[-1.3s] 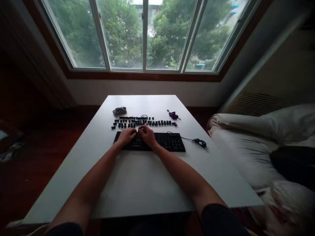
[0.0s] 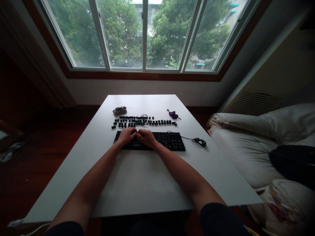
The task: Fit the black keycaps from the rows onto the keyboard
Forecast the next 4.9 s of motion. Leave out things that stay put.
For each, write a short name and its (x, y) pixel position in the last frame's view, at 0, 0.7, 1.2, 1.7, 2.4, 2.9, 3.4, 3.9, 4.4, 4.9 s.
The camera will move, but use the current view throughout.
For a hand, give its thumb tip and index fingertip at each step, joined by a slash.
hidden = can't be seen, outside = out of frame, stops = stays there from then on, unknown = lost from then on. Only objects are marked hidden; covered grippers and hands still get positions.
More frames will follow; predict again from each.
left hand: (136, 133)/(137, 131) (136, 133)/(137, 132) (139, 136)/(141, 134) (139, 135)/(140, 134) (138, 134)/(141, 132) (136, 134)/(140, 133) (136, 132)/(138, 130) (133, 129)/(134, 126) (135, 126)/(137, 124) (139, 127)/(139, 126)
right hand: (137, 134)/(138, 137) (142, 130)/(141, 134) (145, 125)/(144, 130) (142, 127)/(142, 131) stops

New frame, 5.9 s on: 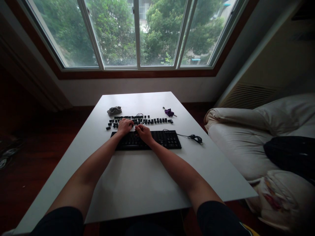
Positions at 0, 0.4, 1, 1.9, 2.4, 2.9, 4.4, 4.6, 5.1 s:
black keycap: hidden hidden hidden hidden (129, 125) (132, 129) stops
left hand: (132, 125)/(134, 125) (133, 126)/(133, 125) (130, 124)/(132, 124) (126, 125)/(130, 124) (127, 125)/(130, 124) (131, 130)/(133, 131) stops

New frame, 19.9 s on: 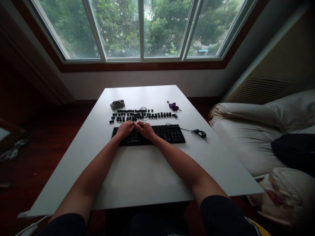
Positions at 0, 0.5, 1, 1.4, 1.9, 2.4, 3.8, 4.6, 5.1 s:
left hand: (135, 126)/(136, 126) (134, 126)/(136, 126) (134, 124)/(136, 126) (134, 126)/(136, 127) (136, 127)/(137, 127) (124, 115)/(131, 120) (136, 130)/(137, 127) stops
right hand: (135, 125)/(136, 127) (136, 125)/(136, 127) (139, 122)/(139, 126) (146, 115)/(145, 120) (148, 114)/(147, 119) (147, 115)/(147, 117) (138, 127)/(139, 128) (138, 134)/(139, 132) (143, 129)/(145, 129)

